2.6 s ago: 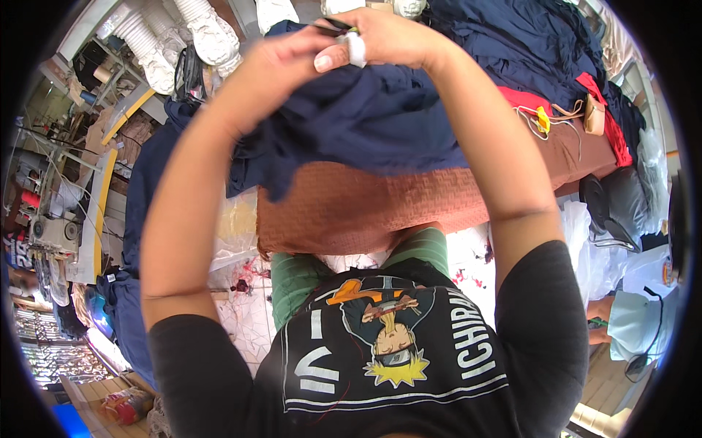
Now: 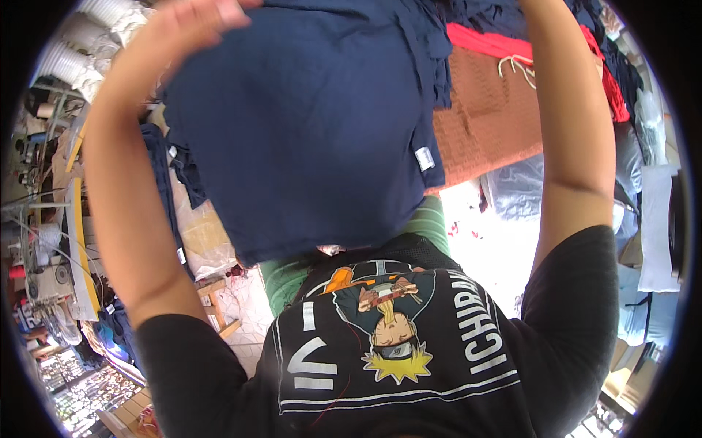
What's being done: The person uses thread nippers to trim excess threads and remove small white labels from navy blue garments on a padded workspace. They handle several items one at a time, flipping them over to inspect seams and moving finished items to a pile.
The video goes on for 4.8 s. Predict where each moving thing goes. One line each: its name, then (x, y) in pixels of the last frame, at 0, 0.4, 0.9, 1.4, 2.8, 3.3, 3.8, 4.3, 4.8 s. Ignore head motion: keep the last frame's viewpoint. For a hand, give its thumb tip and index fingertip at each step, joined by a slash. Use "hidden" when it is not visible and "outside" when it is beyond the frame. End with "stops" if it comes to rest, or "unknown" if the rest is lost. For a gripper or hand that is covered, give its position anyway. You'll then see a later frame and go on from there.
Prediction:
thread nippers: hidden (481, 111) (521, 138) (459, 147) (409, 167) (407, 172) (404, 172) (398, 173) (400, 166)
navy blue T-shirt: (307, 126) (307, 126) (307, 126) (310, 131) (300, 147) stops
left hand: (217, 0)/outside (396, 265)/(398, 234) (403, 369)/(440, 336) (351, 195)/(355, 182) (374, 163)/(374, 160) (386, 179)/(382, 163) (375, 164)/(374, 158) (379, 164)/(373, 158) (380, 188)/(375, 163)

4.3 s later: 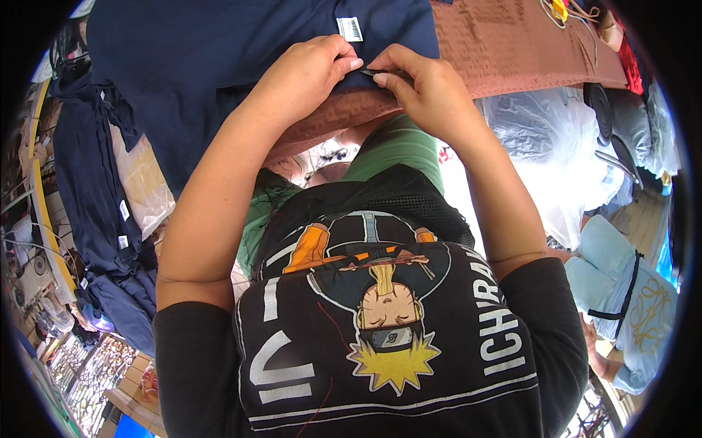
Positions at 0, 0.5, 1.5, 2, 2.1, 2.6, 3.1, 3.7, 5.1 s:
thread nippers: (381, 74) (383, 64) (391, 57) (372, 68) (372, 68) (369, 71) (324, 71) (416, 85) (407, 79)
navy blue T-shirt: (247, 53) (248, 49) (257, 49) (250, 53) (247, 52) (254, 56) (242, 35) (248, 50) (252, 52)
left hand: (355, 63)/(346, 58) (353, 91)/(347, 59) (303, 121)/(290, 118) (330, 77)/(330, 61) (321, 65)/(320, 56) (265, 30)/(276, 32) (280, 70)/(296, 70) (336, 92)/(340, 76) (363, 82)/(364, 72)
right hand: (379, 78)/(379, 66) (384, 69)/(384, 55) (389, 66)/(391, 54) (368, 73)/(367, 61) (368, 73)/(367, 61) (365, 75)/(365, 61) (324, 75)/(323, 61) (418, 91)/(402, 73) (395, 83)/(393, 69)

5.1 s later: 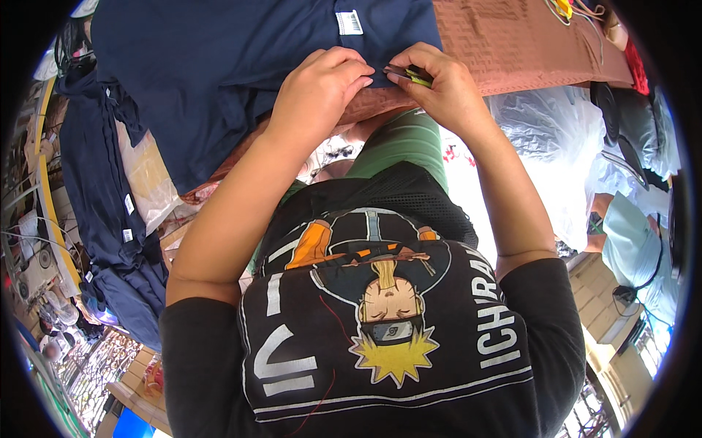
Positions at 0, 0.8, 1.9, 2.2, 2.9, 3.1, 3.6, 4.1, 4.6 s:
thread nippers: (408, 74) (404, 67) (456, 60) (430, 44) (411, 48) (411, 48) (396, 50) (386, 65) (388, 52)
navy blue T-shirt: (252, 49) (247, 46) (254, 30) (252, 20) (247, 38) (252, 37) (250, 41) stops
left hand: (364, 78)/(365, 67) (356, 60)/(357, 56) (292, 68)/(292, 59) (295, 48)/(292, 39) (337, 39)/(337, 39) (328, 73)/(327, 93) (355, 71)/(344, 56) (346, 58)/(338, 53) (355, 64)/(347, 56)
right hand: (397, 78)/(394, 64) (389, 75)/(392, 62) (425, 59)/(425, 54) (409, 45)/(417, 36) (397, 49)/(389, 40) (399, 48)/(389, 41) (384, 59)/(390, 40) (385, 71)/(386, 56) (377, 61)/(381, 42)

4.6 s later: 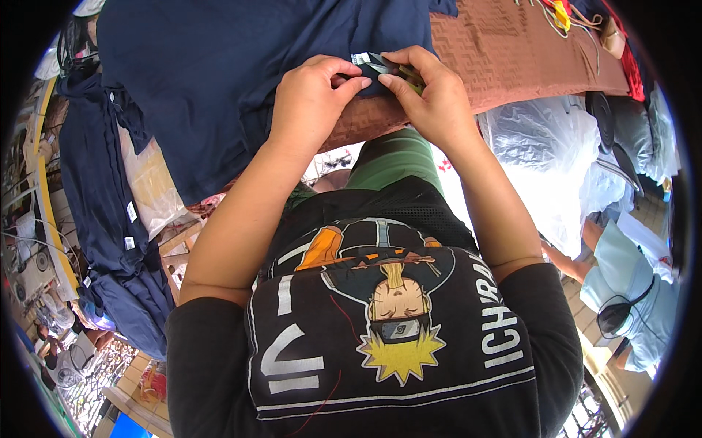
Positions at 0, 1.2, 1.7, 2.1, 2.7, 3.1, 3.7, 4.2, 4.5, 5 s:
thread nippers: (395, 70) (389, 82) (379, 76) (388, 65) (568, 42) (427, 32) (530, 3) (443, 37) (304, 72) (319, 82)
navy blue T-shirt: (258, 55) (259, 55) (253, 54) (287, 56) (303, 12) (298, 7) (274, 7) (309, 27) (302, 16) (320, 21)
left hand: (362, 80)/(353, 72) (343, 68)/(340, 69) (348, 79)/(346, 80) (213, 71)/(239, 75) (301, 108)/(281, 51) (307, 77)/(303, 63) (163, 132)/(146, 118) (212, 159)/(213, 150) (270, 93)/(265, 76) (267, 83)/(265, 84)
right hand: (384, 78)/(388, 59) (381, 87)/(381, 73) (379, 79)/(379, 67) (368, 69)/(374, 42) (555, 33)/(552, 25) (402, 43)/(393, 14) outside (416, 41)/(405, 21) (290, 82)/(291, 69) (304, 95)/(306, 79)

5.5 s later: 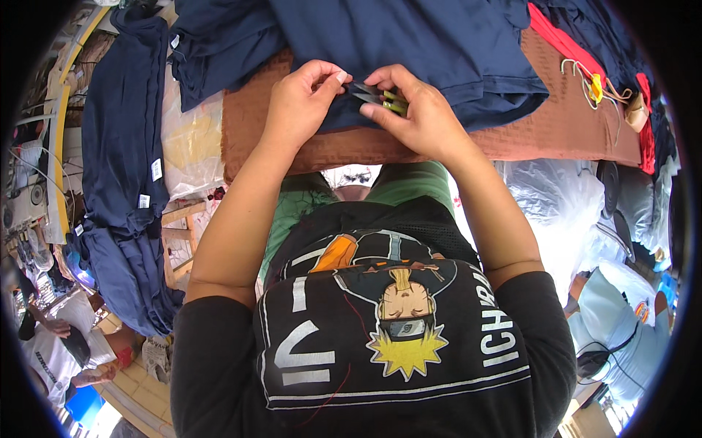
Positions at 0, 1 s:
thread nippers: (380, 97) (393, 88)
right hand: (368, 108)/(374, 89) (381, 93)/(388, 81)

